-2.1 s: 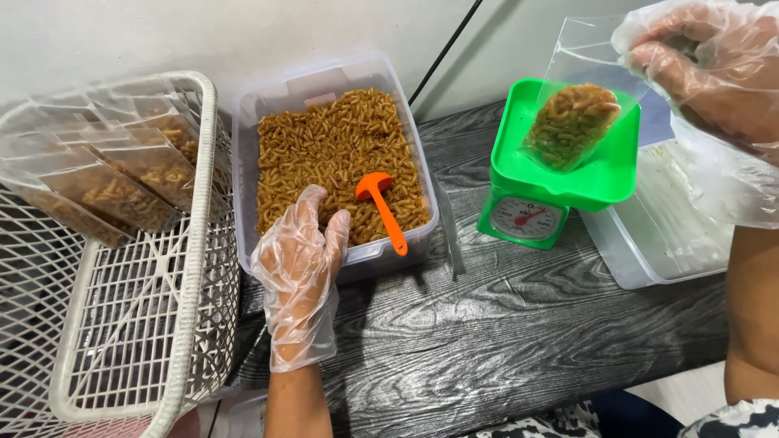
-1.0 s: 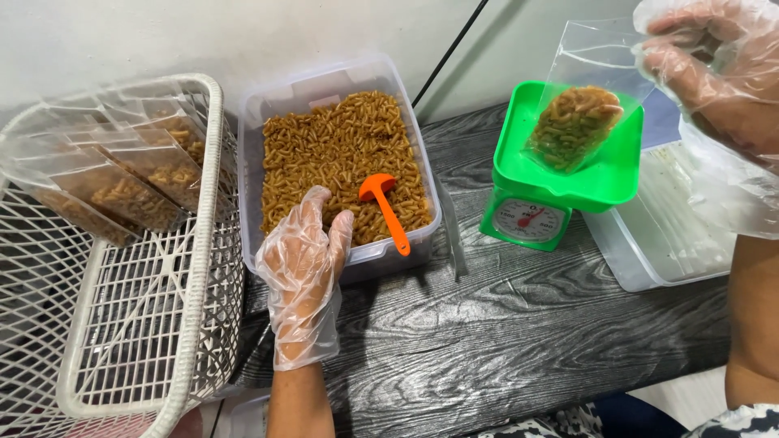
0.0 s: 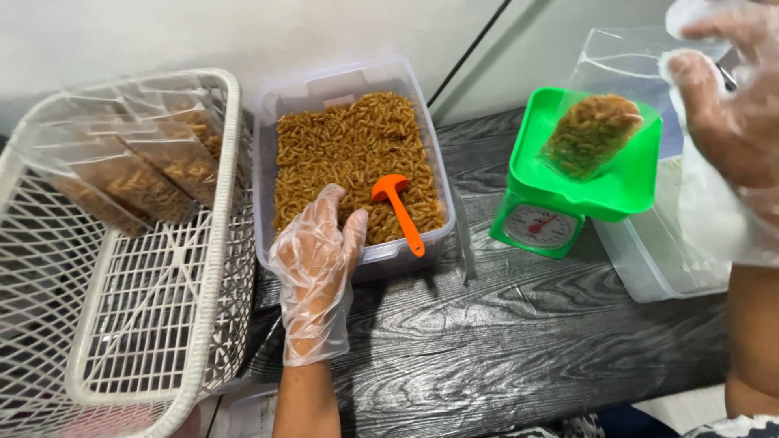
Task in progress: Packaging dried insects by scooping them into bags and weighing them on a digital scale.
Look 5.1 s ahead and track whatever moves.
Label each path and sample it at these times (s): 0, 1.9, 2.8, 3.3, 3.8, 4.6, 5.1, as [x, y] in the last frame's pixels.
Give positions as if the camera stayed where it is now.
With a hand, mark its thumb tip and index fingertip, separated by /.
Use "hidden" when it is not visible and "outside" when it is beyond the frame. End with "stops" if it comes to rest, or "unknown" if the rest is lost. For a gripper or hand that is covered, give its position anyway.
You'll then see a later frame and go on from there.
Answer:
clear zip bag filled with dried insects: [598, 116] [598, 116] [543, 201] [450, 306] [423, 353] [430, 376] [433, 374]
orange plastic scoop: [398, 207] hidden [624, 119] [471, 254] [542, 280] [467, 329] [475, 315]
left hand: [359, 212]/[337, 189] [361, 213]/[337, 192] [439, 277]/[394, 195] [483, 361]/[446, 267] [434, 394]/[428, 308] [436, 400]/[440, 317] [438, 396]/[447, 323]

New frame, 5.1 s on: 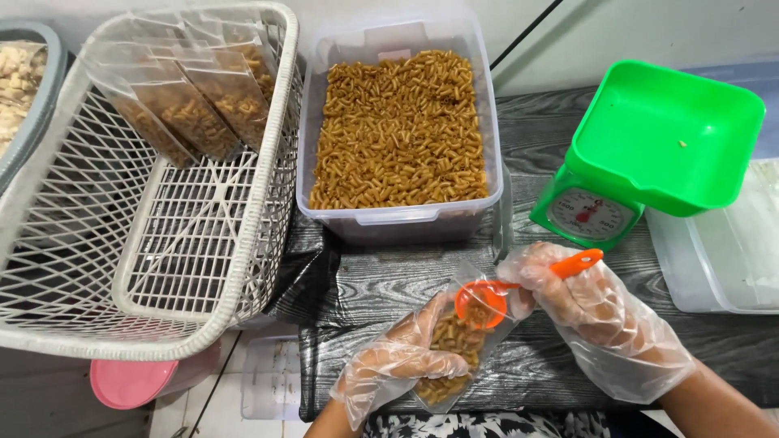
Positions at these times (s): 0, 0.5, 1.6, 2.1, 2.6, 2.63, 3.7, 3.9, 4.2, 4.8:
clear zip bag filled with dried insects: [456, 341] [454, 324] [405, 291] [408, 284] [466, 260] [479, 252] [692, 97] stops
orange plastic scoop: [511, 290] [511, 279] [436, 152] [437, 174] stops
left hand: [464, 360]/[479, 293] [464, 348]/[470, 289] [417, 325]/[394, 256] [427, 316]/[396, 254] [507, 304]/[493, 228] [522, 299]/[510, 215] [699, 74]/[704, 18] [690, 76]/outside [620, 98]/[591, 27] [411, 160]/[385, 120]
right hand: [531, 282]/[508, 274] [528, 275]/[508, 274] [462, 146]/[429, 136] [431, 219]/[410, 177] [544, 247]/[503, 225] [562, 239]/[521, 217] outside outside outside outside

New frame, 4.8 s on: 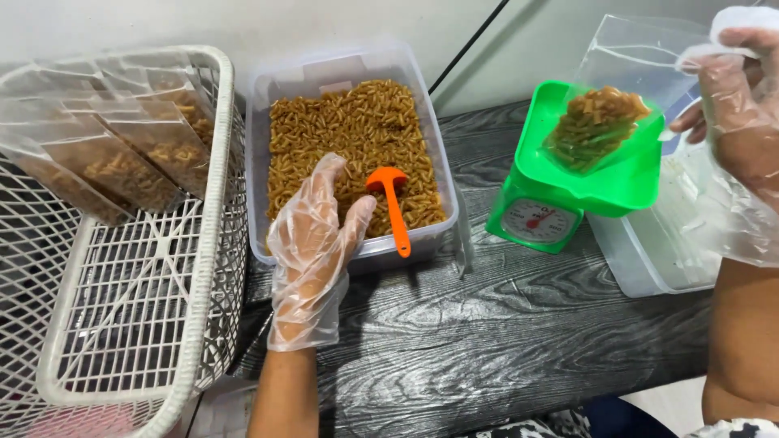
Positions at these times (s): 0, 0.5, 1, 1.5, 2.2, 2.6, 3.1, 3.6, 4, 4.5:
clear zip bag filled with dried insects: [605, 107] [605, 107] [605, 107] [628, 87] [437, 314] [435, 313] [436, 317] [445, 318] [374, 363] [32, 203]
left hand: [367, 197]/[335, 158] [364, 200]/[339, 168] [368, 198]/[344, 167] [370, 201]/[346, 171] [420, 334]/[416, 303] [416, 322]/[415, 315] [419, 320]/[417, 321] [425, 339]/[424, 343] outside/[278, 381] [44, 283]/[26, 230]
right hand: [710, 54]/[726, 38] [716, 49]/[711, 59] [702, 55]/[702, 61] [755, 33]/[732, 46] [464, 291]/[457, 295] [461, 303]/[454, 299] [460, 303]/[456, 303] [462, 320]/[462, 321] [409, 308]/[397, 302] outside

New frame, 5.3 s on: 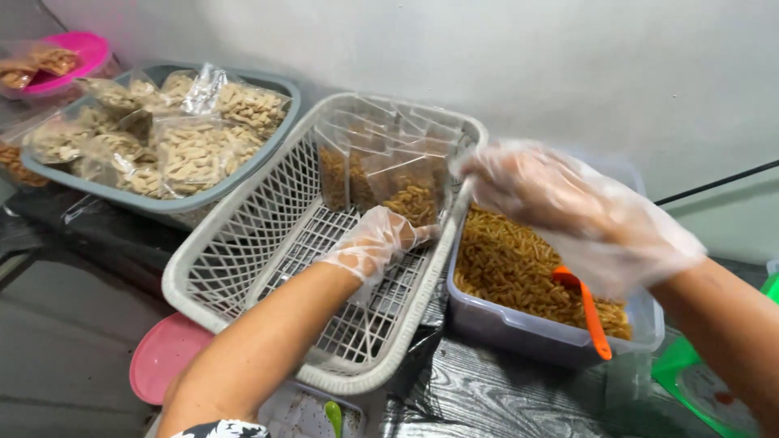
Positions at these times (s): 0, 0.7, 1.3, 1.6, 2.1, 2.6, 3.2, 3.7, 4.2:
clear zip bag filled with dried insects: [408, 192] [410, 186] [428, 183] stops
left hand: [430, 241]/[422, 219] [401, 239]/[396, 238] [460, 258]/[510, 221] [558, 367]/[577, 322] [554, 345]/[583, 313] [555, 344]/[585, 314] outside/[637, 397] outside/[615, 424] outside/[608, 418]
right hand: [504, 203]/[489, 178] [681, 420]/[637, 375] outside outside outside outside outside outside/[625, 429] outside/[608, 431]

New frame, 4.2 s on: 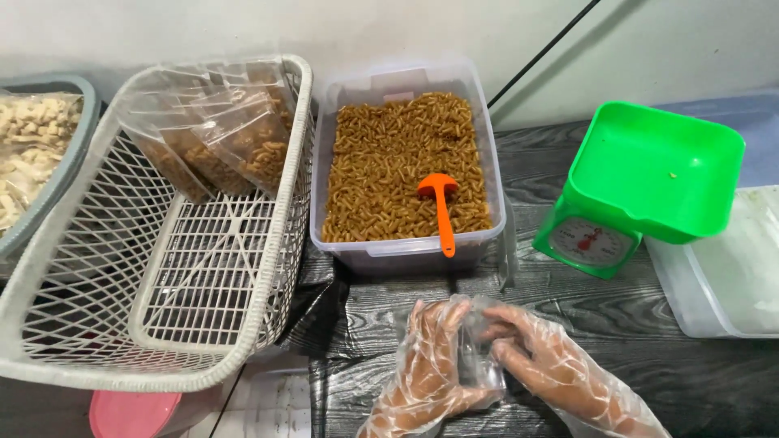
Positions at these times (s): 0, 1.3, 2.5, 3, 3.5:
orange plastic scoop: [441, 204] [443, 192] [433, 213] [406, 257] [446, 195]
clear empty zip bag: [478, 347] [369, 287] [373, 281] stops
left hand: [501, 387]/[465, 309] [395, 279]/[346, 251] [404, 270]/[352, 241] [402, 269]/[347, 237] [402, 269]/[354, 243]
right hand: [498, 350]/[484, 315] [458, 201]/[444, 189] [482, 223]/[457, 211] [446, 291]/[423, 269] [463, 205]/[451, 188]

